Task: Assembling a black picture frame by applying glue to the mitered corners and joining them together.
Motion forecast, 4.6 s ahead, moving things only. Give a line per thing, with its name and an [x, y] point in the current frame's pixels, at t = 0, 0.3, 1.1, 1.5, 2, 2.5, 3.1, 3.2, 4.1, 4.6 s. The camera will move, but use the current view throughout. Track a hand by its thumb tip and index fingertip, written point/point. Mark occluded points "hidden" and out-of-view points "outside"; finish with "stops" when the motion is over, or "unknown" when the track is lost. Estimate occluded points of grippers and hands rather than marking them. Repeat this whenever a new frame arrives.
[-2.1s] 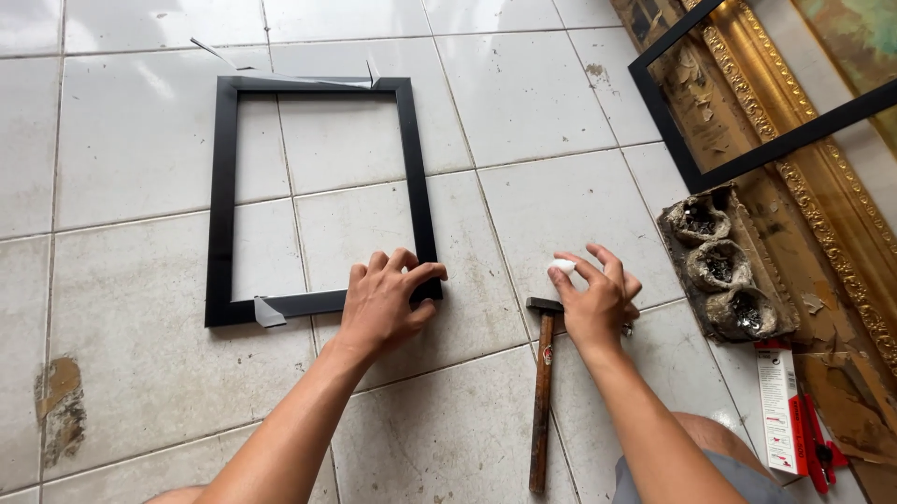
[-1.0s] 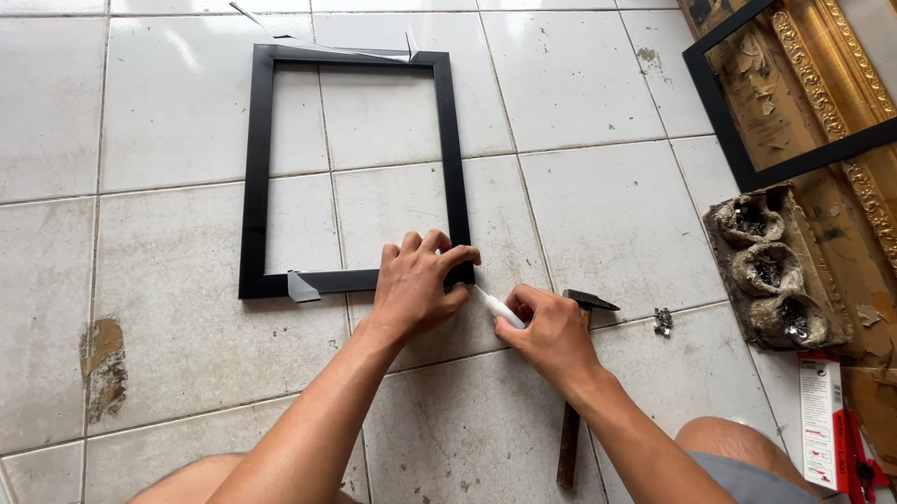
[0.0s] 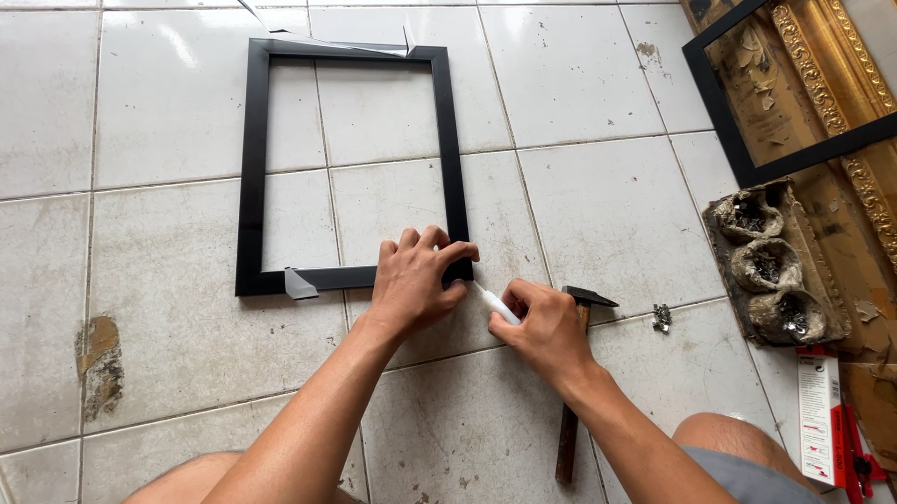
small white glue bottle: [498, 305] [498, 305] [595, 245] stops
left hand: [457, 286]/[476, 253] [458, 286]/[476, 253] [457, 287]/[477, 256] [460, 288]/[478, 258] [461, 289]/[478, 260] [459, 289]/[475, 261] [464, 290]/[471, 273] [466, 291]/[471, 276] [480, 298]/[474, 248] [421, 287]/[404, 265]
right hand: [495, 314]/[508, 320] [494, 315]/[509, 320] [588, 251]/[603, 240] [603, 272]/[634, 259] [482, 288]/[485, 270] [491, 288]/[494, 272] [519, 266]/[502, 295] [519, 266]/[501, 294] [521, 266]/[502, 288] [523, 268]/[502, 280]

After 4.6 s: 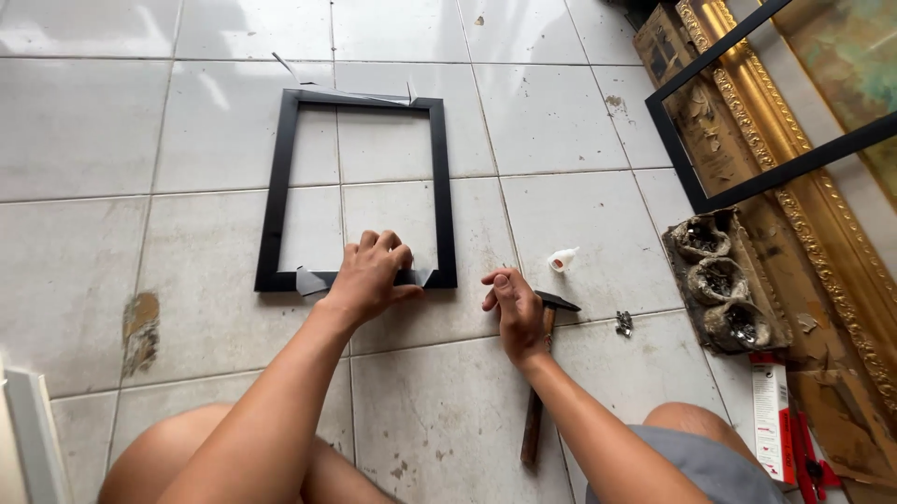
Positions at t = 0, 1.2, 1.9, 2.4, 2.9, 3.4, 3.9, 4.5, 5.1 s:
black picture frame with peeling film: [359, 186] [359, 280] [574, 99] [688, 207] [673, 265] [662, 308] [659, 323] stops
small white glue bottle: [562, 259] [562, 259] [562, 259] [562, 259] [562, 259] [566, 253] [503, 301] stops
left hand: [417, 292]/[403, 273] [423, 357]/[351, 346] [441, 249]/[418, 219] [487, 306]/[490, 219] [468, 302]/[475, 261] [463, 301]/[475, 261] [466, 305]/[482, 266] [465, 304]/[483, 269] [478, 304]/[482, 270]
right hand: [501, 274]/[485, 286] [455, 317]/[443, 313] [528, 288]/[537, 264] [498, 296]/[515, 283] [522, 305]/[524, 274] [556, 250]/[558, 242] [497, 311]/[497, 309] [490, 302]/[496, 305] [489, 301]/[492, 303]

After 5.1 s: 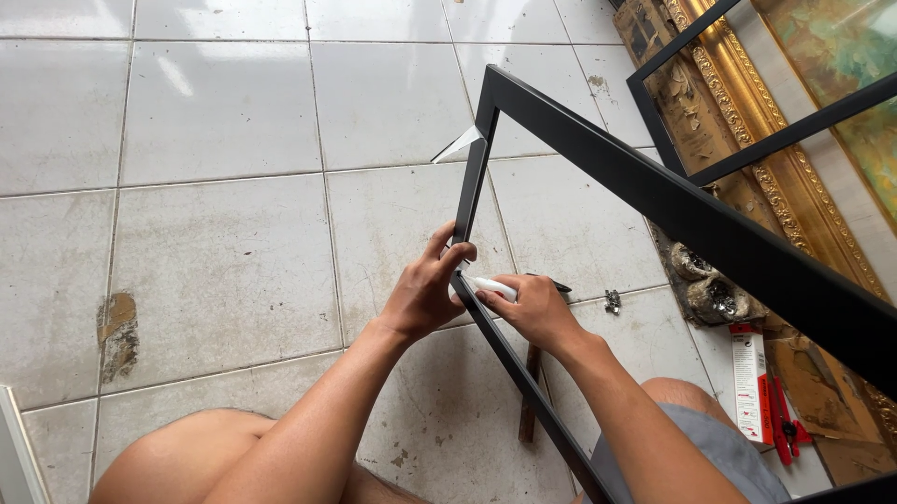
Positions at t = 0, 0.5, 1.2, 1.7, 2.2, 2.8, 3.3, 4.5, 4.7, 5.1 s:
black picture frame with peeling film: [652, 308] [652, 309] [649, 308] [650, 306] [645, 250] [637, 217] [587, 152] [674, 122] [677, 105] [510, 88]
small white glue bottle: [492, 288] [492, 287] [491, 287] [500, 283] [574, 256] stops
left hand: [467, 295]/[472, 260] [466, 295]/[471, 260] [469, 295]/[472, 260] [455, 296]/[469, 260] [448, 294]/[461, 252] [445, 293]/[456, 245] [450, 286]/[448, 232] [451, 236]/[452, 265] [489, 234]/[489, 263] [514, 260]/[514, 223]
right hand: [480, 293]/[482, 294] [481, 293]/[485, 298] [481, 293]/[486, 299] [487, 281]/[491, 290] [567, 264]/[571, 250] [505, 319]/[499, 264] [487, 271]/[474, 260] [543, 233]/[529, 229] [547, 233]/[535, 230] [513, 236]/[515, 242]

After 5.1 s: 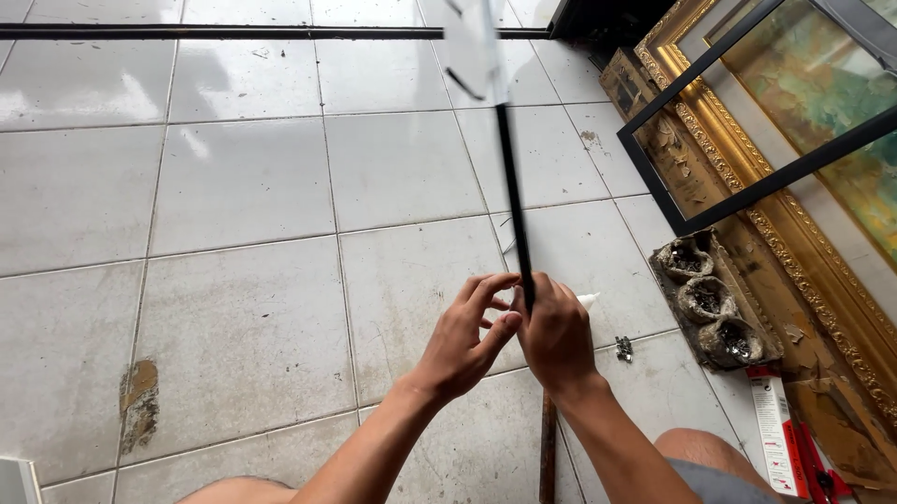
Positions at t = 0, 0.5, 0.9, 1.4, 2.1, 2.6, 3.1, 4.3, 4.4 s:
black picture frame with peeling film: [507, 154] [428, 190] [406, 199] [403, 210] [400, 212] [401, 213] [400, 212] [400, 219] [399, 219]
small white glue bottle: [586, 301] [586, 301] [581, 301] [529, 324] [523, 329] [525, 327] [525, 329] [587, 299] [586, 298]
left hand: [522, 314]/[519, 277] [466, 286]/[459, 281] [435, 275]/[437, 275] [418, 271]/[420, 272] [415, 271]/[416, 272] stops
right hand: [519, 288]/[521, 293] [484, 316]/[495, 277] [569, 311]/[608, 287] [517, 336]/[517, 345] [512, 339]/[514, 344] [512, 340]/[516, 346] [513, 338]/[519, 345] [578, 305]/[585, 295] [582, 312]/[600, 287]

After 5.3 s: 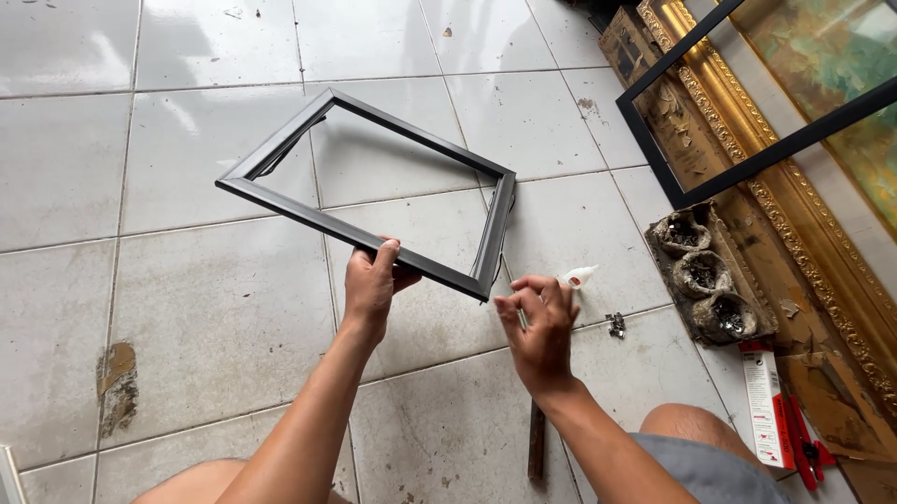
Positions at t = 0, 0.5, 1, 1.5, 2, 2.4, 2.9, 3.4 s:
black picture frame with peeling film: [381, 190] [456, 145] [495, 173] [499, 199] [478, 210] [460, 260] [479, 190] [440, 207]
left hand: [397, 244]/[398, 245] [464, 257]/[482, 247] [391, 223]/[436, 233] [369, 230]/[414, 222] [384, 230]/[428, 235] [319, 230]/[364, 237] [473, 258]/[468, 254] [372, 240]/[399, 251]
right hand: [495, 299]/[512, 319] [474, 285]/[484, 263] [531, 253]/[510, 242] [575, 241]/[565, 237] [474, 286]/[485, 255] [608, 258]/[575, 248] [519, 258]/[512, 252] [507, 264]/[483, 269]

